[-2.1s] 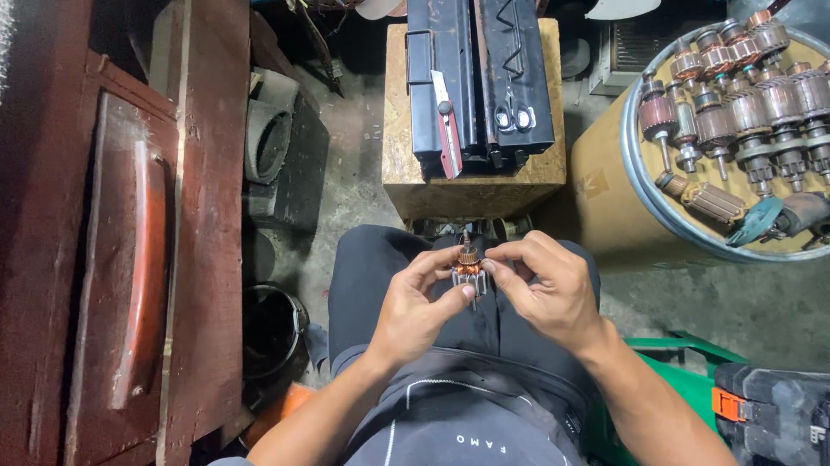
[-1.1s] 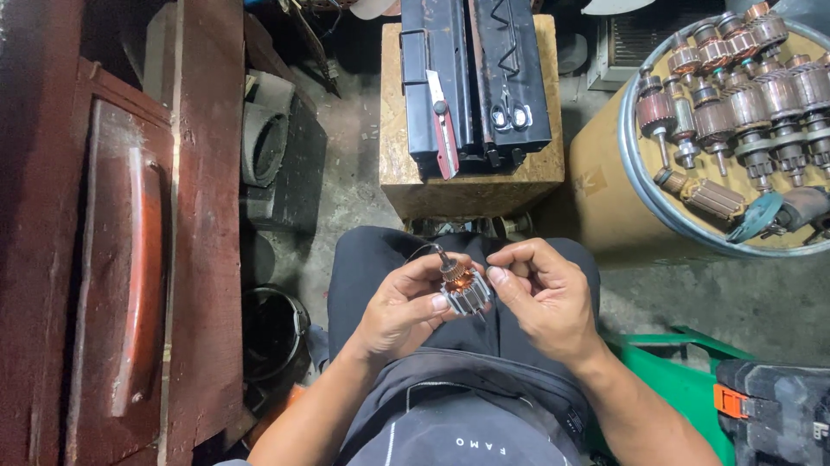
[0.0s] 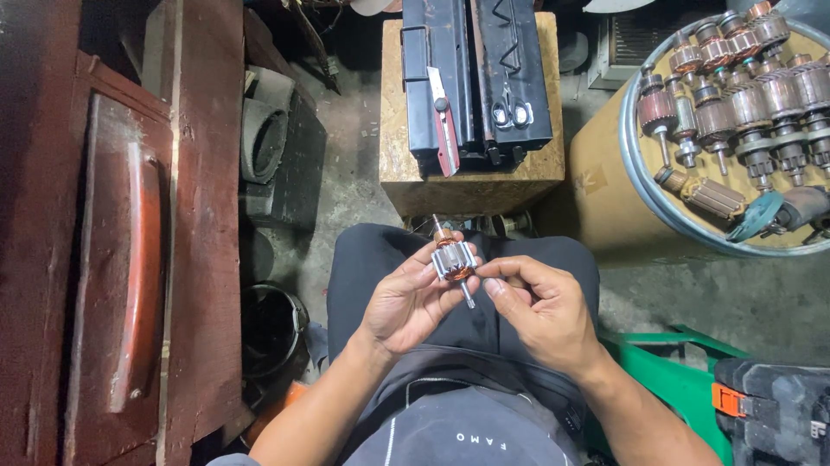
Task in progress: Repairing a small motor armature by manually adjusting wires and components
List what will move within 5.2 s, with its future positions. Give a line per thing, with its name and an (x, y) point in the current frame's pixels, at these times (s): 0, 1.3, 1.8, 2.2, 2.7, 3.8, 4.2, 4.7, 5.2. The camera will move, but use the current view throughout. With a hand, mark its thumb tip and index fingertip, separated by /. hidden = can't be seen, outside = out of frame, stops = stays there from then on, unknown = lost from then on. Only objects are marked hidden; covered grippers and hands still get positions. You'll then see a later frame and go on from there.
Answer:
small copper-wound motor armature: (453, 260) (453, 269) (457, 276) (461, 279) (468, 283) (454, 269) (453, 261) (447, 267) (453, 276)
left hand: (438, 267)/(460, 232) (466, 269)/(458, 251) (474, 289)/(463, 255) (464, 295)/(458, 254) (457, 302)/(464, 260) (438, 275)/(460, 241) (439, 269)/(455, 239) (457, 266)/(444, 246) (469, 285)/(453, 255)
right hand: (490, 283)/(482, 277) (481, 271)/(477, 266) (479, 257)/(481, 261) (480, 263)/(489, 267) (496, 266)/(505, 275) (489, 286)/(485, 277) (487, 292)/(484, 282) (488, 285)/(471, 285) (480, 275)/(479, 278)

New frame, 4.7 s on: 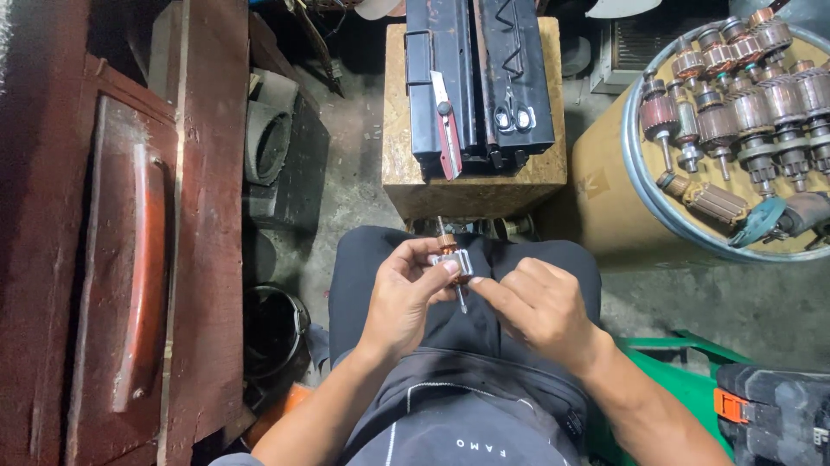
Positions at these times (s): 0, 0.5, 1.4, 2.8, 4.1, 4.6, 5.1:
small copper-wound motor armature: (451, 265) (457, 274) (473, 287) (452, 261) (459, 276) (463, 280) (468, 283)
left hand: (461, 265)/(448, 245) (473, 283)/(457, 254) (465, 305)/(468, 265) (437, 269)/(456, 239) (472, 283)/(460, 255) (476, 292)/(469, 259) (468, 299)/(469, 263)
right hand: (492, 283)/(475, 283) (484, 273)/(483, 275) (499, 272)/(507, 273) (485, 294)/(482, 285) (483, 267)/(480, 268) (484, 264)/(485, 264) (492, 269)/(494, 265)

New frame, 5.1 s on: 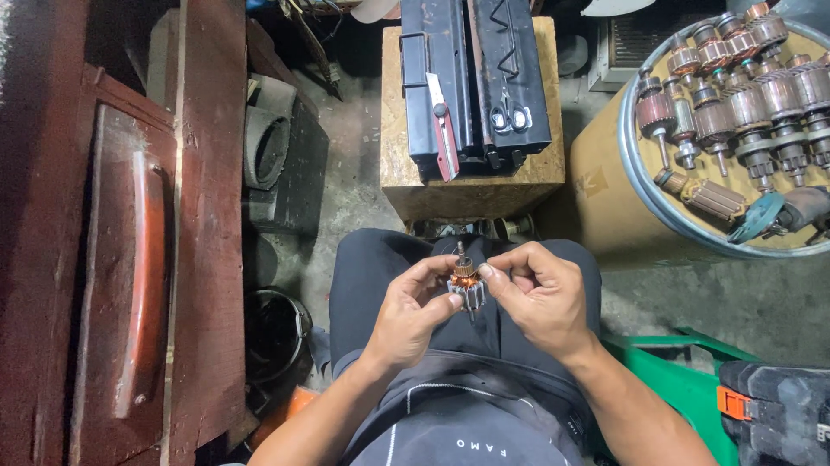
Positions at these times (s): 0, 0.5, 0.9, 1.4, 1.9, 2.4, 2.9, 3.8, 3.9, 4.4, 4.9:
small copper-wound motor armature: (466, 285) (466, 292) (457, 289) (449, 266) (449, 263) (449, 271) (455, 277) (464, 288) (463, 290) (449, 272) (446, 262)
left hand: (465, 301)/(466, 264) (458, 305)/(462, 267) (444, 299)/(455, 259) (434, 274)/(453, 240) (435, 266)/(444, 247) (455, 269)/(443, 257) (465, 285)/(453, 261) (453, 304)/(456, 269) (457, 305)/(460, 269) (432, 279)/(453, 245) (429, 270)/(445, 243)
right hand: (489, 270)/(491, 266) (495, 269)/(498, 262) (490, 276)/(491, 268) (487, 287)/(482, 279) (480, 282)/(469, 281) (481, 279)/(469, 276) (475, 268)/(476, 270) (492, 269)/(496, 265) (491, 271)/(494, 266) (485, 284)/(481, 276) (478, 295)/(473, 286)

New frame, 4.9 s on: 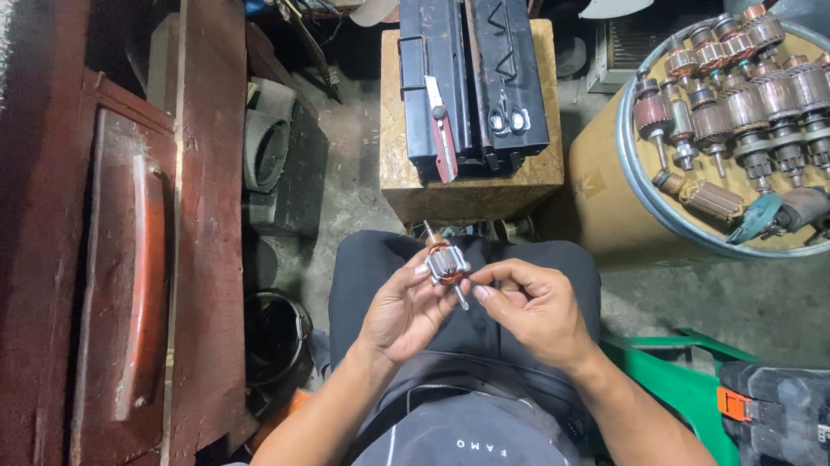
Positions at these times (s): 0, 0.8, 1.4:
small copper-wound motor armature: (446, 263) (448, 272) (455, 278)
left hand: (430, 271)/(446, 244) (454, 270)/(444, 257) (465, 287)/(453, 259)
right hand: (478, 296)/(473, 287) (480, 283)/(470, 284) (476, 269)/(477, 271)

